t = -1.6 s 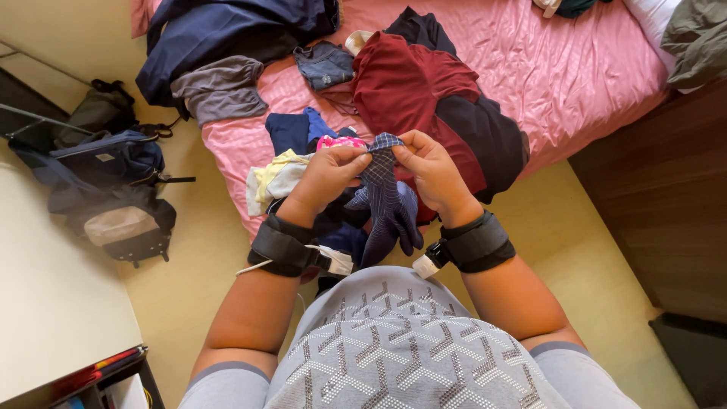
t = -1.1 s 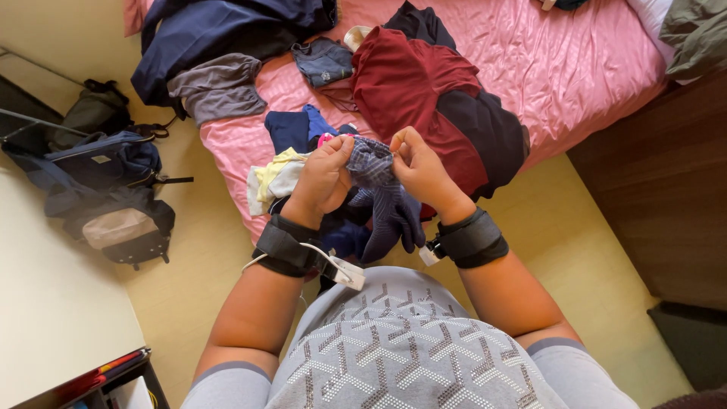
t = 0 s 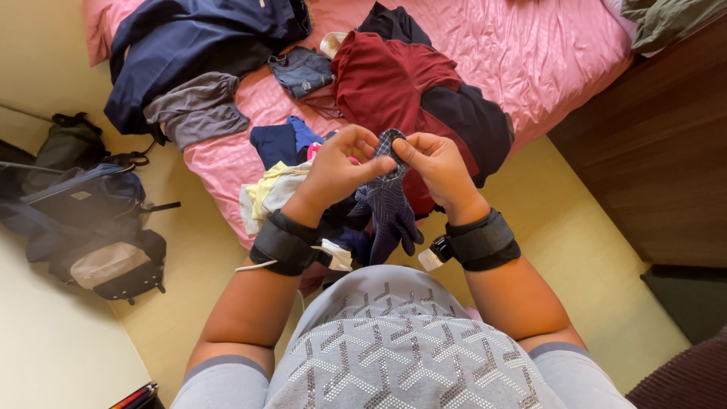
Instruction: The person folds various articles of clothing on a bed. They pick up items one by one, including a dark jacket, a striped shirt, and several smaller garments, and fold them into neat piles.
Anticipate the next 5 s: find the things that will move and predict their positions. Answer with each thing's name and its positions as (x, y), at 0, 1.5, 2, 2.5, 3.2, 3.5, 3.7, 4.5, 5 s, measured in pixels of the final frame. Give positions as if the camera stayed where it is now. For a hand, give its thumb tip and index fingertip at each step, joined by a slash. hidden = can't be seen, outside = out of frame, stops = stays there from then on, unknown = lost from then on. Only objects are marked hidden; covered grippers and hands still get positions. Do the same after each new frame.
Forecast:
navy checked shirt: (386, 199) (383, 194) (387, 197) (387, 184) (390, 178) (391, 158) (394, 153) (384, 181) (384, 163)
left hand: (382, 156)/(371, 141) (362, 145)/(374, 151) (387, 159)/(382, 159) (383, 140)/(391, 130) (383, 127)/(393, 127) (384, 119)/(391, 100) (381, 185)/(372, 126) (379, 133)/(380, 129) (387, 166)/(373, 120)
right hand: (401, 144)/(392, 148) (406, 133)/(404, 132) (394, 159)/(401, 150) (408, 149)/(415, 110) (395, 173)/(394, 148) (387, 174)/(387, 180) (414, 136)/(393, 142) (378, 180)/(388, 150) (408, 115)/(399, 128)

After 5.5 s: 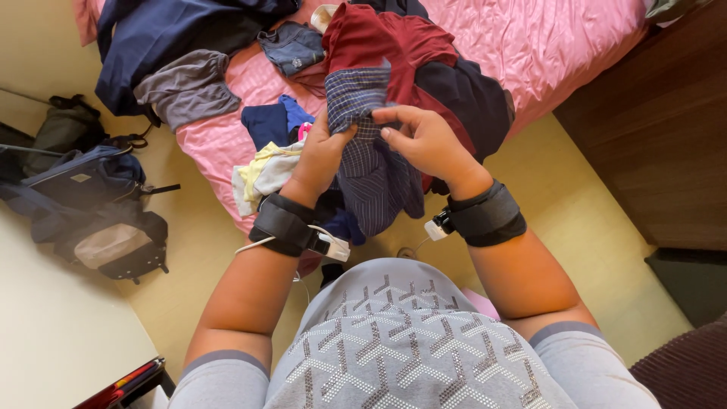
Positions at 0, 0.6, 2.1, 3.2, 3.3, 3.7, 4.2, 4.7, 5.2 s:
navy checked shirt: (370, 159) (368, 152) (387, 169) (390, 177) stops
left hand: (357, 126)/(354, 102) (329, 123)/(295, 92) (374, 171)/(373, 127) (386, 160)/(362, 138) (396, 167)/(373, 143) (375, 136)/(379, 141) (360, 138)/(343, 119) (382, 148)/(380, 134) (390, 159)/(378, 150)
right hand: (381, 135)/(372, 118) (407, 112)/(398, 121) (393, 141)/(395, 131) (404, 122)/(406, 128) (400, 123)/(411, 135) (387, 148)/(393, 133) (422, 124)/(413, 123) (413, 130)/(398, 132) (402, 129)/(398, 128)

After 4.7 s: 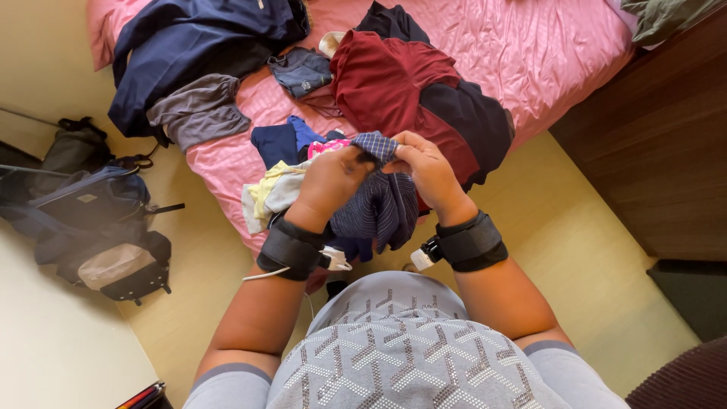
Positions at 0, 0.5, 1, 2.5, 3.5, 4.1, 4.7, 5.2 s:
left hand: (370, 163)/(368, 150) (378, 173)/(366, 165) (358, 152)/(354, 134) (362, 175)/(351, 170) (350, 136)/(358, 133) (387, 167)/(368, 141) (357, 133)/(371, 136) (354, 129)/(367, 130)
right hand: (399, 146)/(385, 147) (388, 144)/(385, 143) (382, 156)/(390, 139) (410, 138)/(416, 154) (393, 158)/(389, 151) (401, 133)/(394, 140) (390, 147)/(392, 147) (384, 161)/(390, 151)

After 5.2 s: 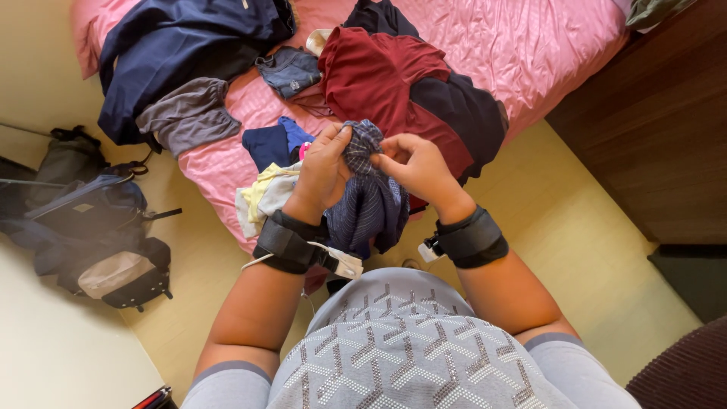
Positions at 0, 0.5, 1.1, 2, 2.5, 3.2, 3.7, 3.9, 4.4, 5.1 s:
navy checked shirt: (368, 195) (369, 197) (372, 202) (366, 195) (380, 205) (377, 197) (372, 197) (371, 202) stops
left hand: (345, 129)/(358, 128) (354, 140)/(355, 140) (374, 175)/(360, 154) (329, 134)/(322, 131) (384, 178)/(362, 165) (363, 153)/(375, 150) (344, 133)/(359, 137) (345, 133)/(361, 136) (355, 140)/(358, 142) (366, 161)/(362, 140)
right hand: (377, 160)/(382, 150) (389, 152)/(384, 148) (394, 144)/(386, 138) (378, 170)/(377, 162) (385, 138)/(379, 142) (397, 131)/(389, 135) (391, 146)/(393, 140) (379, 158)/(377, 146) (388, 149)/(383, 145) (394, 132)/(389, 122)

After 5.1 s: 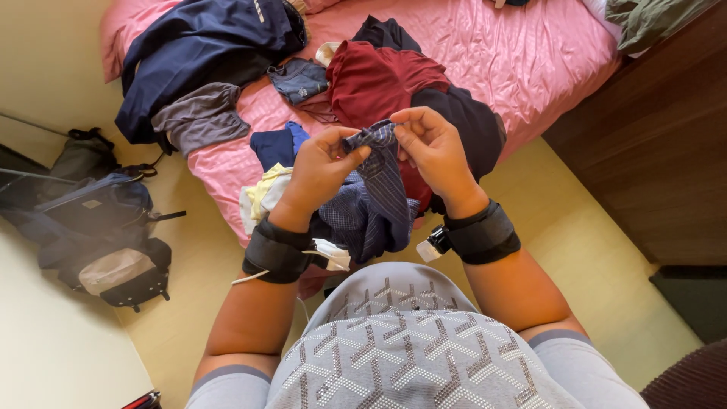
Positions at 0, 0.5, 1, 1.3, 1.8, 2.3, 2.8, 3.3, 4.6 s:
navy checked shirt: (371, 199) (372, 201) (370, 200) (373, 200) (376, 201) (380, 201) (379, 202) (383, 188) (393, 161)
left hand: (371, 156)/(367, 136) (364, 149)/(372, 134) (351, 149)/(358, 135) (359, 145)/(374, 138) (368, 155)/(375, 152) (377, 165)/(380, 136) (373, 153)/(379, 148) (381, 186)/(388, 141) (363, 138)/(330, 112)
right hand: (398, 129)/(394, 120) (392, 149)/(386, 131) (385, 172)/(391, 165) (395, 153)/(385, 148) (399, 152)/(394, 147) (402, 150)/(403, 155) (391, 165)/(393, 148) (417, 130)/(417, 112) (449, 164)/(448, 167)

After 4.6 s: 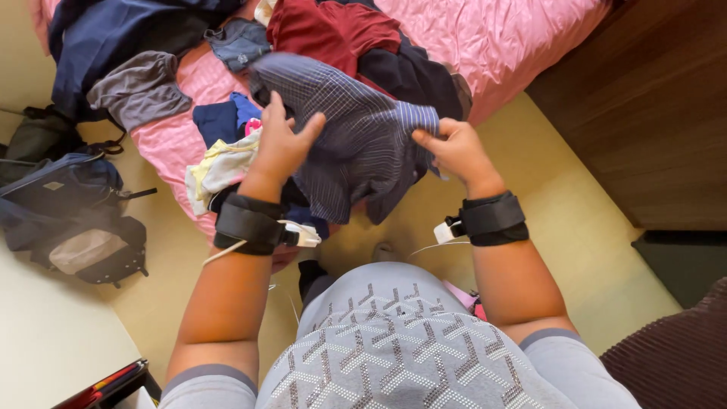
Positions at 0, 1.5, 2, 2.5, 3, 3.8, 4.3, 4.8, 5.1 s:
navy checked shirt: (354, 136) (101, 191) (74, 142) (185, 144) (294, 62) (391, 73) stops
small grey garment with yellow trim: (229, 165) (229, 165) (229, 165) (229, 165) (243, 174) (260, 186) (255, 178) (240, 151) (199, 142)
left hand: (318, 114)/(281, 87) (52, 194)/(39, 200) (79, 133)/(70, 141) (213, 128)/(222, 117) (254, 44)/(278, 45) (283, 156)/(272, 150) (280, 169)/(273, 166) (243, 164)/(225, 156) (168, 178)/(155, 169)
right hand: (413, 136)/(414, 139) (278, 138)/(272, 118) (251, 126)/(250, 116) (253, 156)/(258, 143) (318, 112)/(325, 85) (372, 116)/(373, 102) (322, 136)/(315, 120) (259, 125)/(240, 119) (228, 88)/(224, 83)

